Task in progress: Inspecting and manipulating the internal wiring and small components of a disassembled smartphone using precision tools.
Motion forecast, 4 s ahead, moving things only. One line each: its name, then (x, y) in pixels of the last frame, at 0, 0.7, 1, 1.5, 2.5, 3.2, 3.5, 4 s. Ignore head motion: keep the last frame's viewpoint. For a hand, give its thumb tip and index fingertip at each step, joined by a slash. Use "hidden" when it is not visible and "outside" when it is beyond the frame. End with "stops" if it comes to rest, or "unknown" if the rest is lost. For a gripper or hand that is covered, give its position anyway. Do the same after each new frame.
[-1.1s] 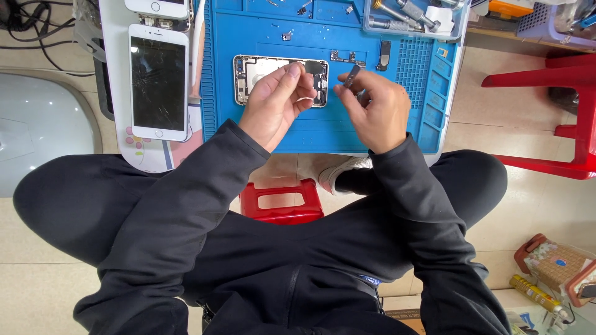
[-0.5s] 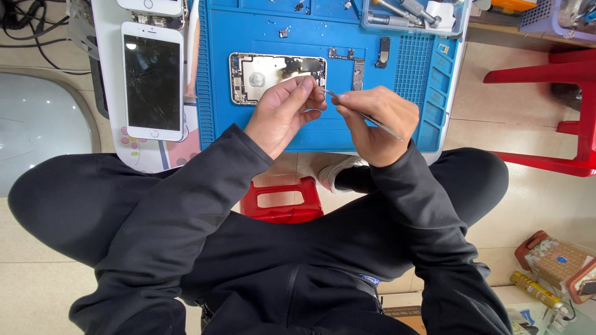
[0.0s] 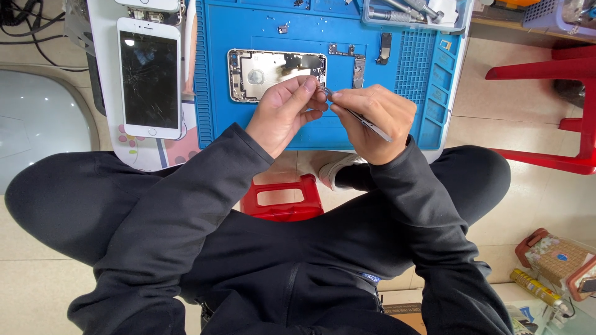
curved metal tweezers: (361, 117) (360, 118) (367, 112) (387, 115) (370, 124) (370, 98) (376, 78) (353, 81)
tiny phone component: (319, 86) (323, 88) (322, 85) (326, 90) (327, 91) (327, 80) (329, 75) (315, 84)
left hand: (311, 82)/(322, 88) (317, 88)/(322, 87) (317, 84)/(320, 84) (324, 91)/(327, 85) (324, 92)/(326, 88) (320, 99)/(318, 78) (249, 87)/(235, 47) (247, 95)/(231, 49)
right hand: (335, 97)/(329, 97) (333, 99)/(329, 99) (343, 96)/(338, 94) (350, 104)/(359, 98) (344, 100)/(336, 107) (345, 96)/(349, 88) (346, 79)/(350, 71) (330, 85)/(328, 82)

